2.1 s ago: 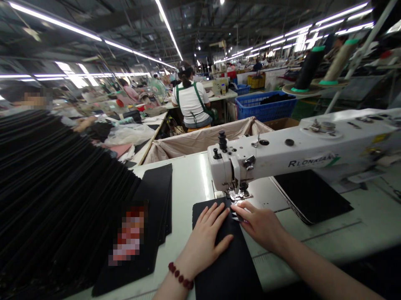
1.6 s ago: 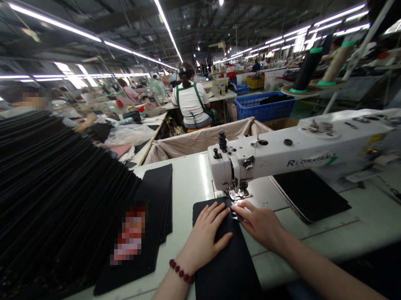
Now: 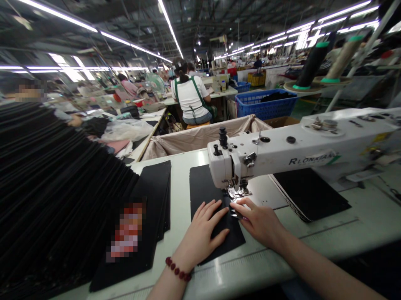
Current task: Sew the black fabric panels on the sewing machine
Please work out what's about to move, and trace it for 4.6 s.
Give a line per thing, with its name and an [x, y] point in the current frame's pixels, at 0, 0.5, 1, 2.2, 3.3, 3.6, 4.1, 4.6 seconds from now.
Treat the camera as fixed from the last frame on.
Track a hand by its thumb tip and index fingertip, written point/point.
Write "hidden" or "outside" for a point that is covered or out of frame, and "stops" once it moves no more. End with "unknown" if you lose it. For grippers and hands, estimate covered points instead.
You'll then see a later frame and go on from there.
black fabric panel: [214, 208] [211, 191] [208, 179] [205, 175] [201, 288] [218, 273] stops
thread snips: [237, 216] [237, 215] [238, 215] [239, 217] [255, 262] [276, 269] stops
left hand: [226, 230]/[230, 209] [226, 229]/[229, 208] [225, 224]/[226, 202] [227, 226]/[220, 197] outside [128, 220]/[130, 200] [134, 211]/[138, 191] [212, 272]/[203, 238]
right hand: [244, 217]/[233, 205] [243, 217]/[233, 205] [244, 218]/[233, 205] [245, 217]/[233, 206] [268, 265]/[247, 250] [286, 269]/[267, 252] stops

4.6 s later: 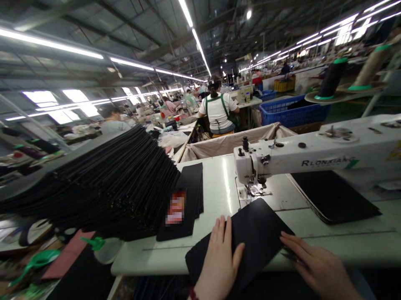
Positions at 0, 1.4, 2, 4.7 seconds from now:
black fabric panel: [240, 244] [247, 234] [251, 236] [275, 251]
thread snips: [290, 255] [347, 281] [334, 273] hidden
left hand: [235, 242]/[228, 217] [303, 265]/[312, 264] [302, 288]/[299, 285] [281, 258]/[290, 232]
right hand: [299, 259]/[281, 240] [340, 281]/[338, 280] [323, 269]/[327, 275] [276, 271]/[266, 270]

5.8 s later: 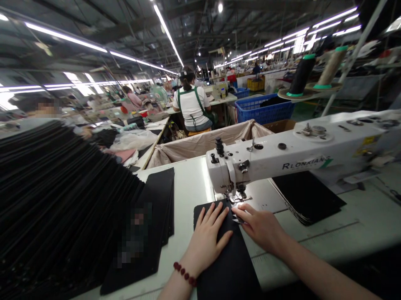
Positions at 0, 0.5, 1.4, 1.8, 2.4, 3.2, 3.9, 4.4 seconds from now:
black fabric panel: [224, 257] [226, 256] [224, 247] [221, 236] [216, 214] [211, 190] [206, 182] [206, 181]

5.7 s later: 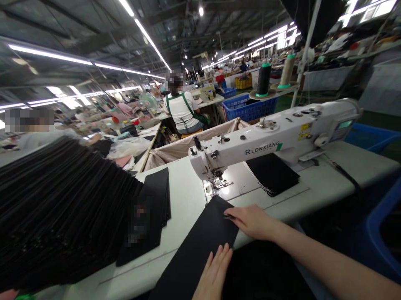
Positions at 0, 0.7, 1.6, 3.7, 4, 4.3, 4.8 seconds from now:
black fabric panel: [195, 254] [215, 224] [216, 224] hidden hidden hidden hidden
thread snips: [231, 217] [293, 233] [273, 230] [237, 219] [242, 221] stops
left hand: [214, 274]/[231, 251] [261, 231]/[265, 225] [238, 254]/[237, 232] outside [126, 253]/[125, 238] [131, 247]/[130, 233] [131, 232]/[131, 220]
right hand: [235, 218]/[226, 212] [286, 230]/[284, 234] [270, 230]/[266, 221] [230, 223]/[225, 216] [234, 226]/[230, 218] [236, 225]/[231, 219] [238, 226]/[233, 219]

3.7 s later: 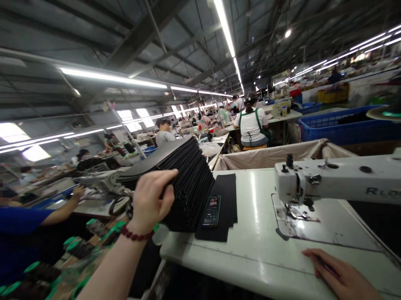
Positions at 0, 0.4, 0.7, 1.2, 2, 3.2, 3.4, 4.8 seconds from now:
thread snips: [328, 268] [334, 276] [337, 278] [338, 280] [337, 279] [339, 280] [340, 281] [335, 278]
left hand: [173, 188]/[177, 173] [209, 228]/[210, 216] [210, 225]/[211, 214] [211, 214]/[212, 204] [206, 226]/[207, 212] stops
right hand: [316, 266]/[305, 253] [320, 275]/[310, 260] [323, 277]/[312, 262] [325, 280]/[315, 265] [325, 279]/[316, 264] [327, 283]/[314, 263] [328, 284]/[316, 265] [324, 279]/[314, 263]

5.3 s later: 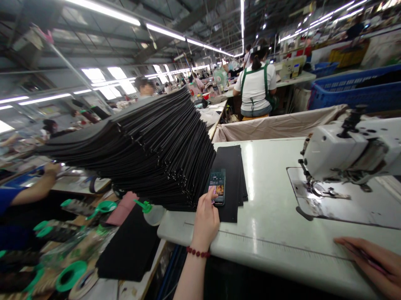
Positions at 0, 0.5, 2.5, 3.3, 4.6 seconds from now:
thread snips: [370, 260] [369, 260] [369, 260] [364, 260] [359, 253]
left hand: [212, 207]/[214, 188] [213, 207]/[215, 188] [217, 202]/[212, 187] [218, 203]/[214, 188] [225, 182]/[213, 170]

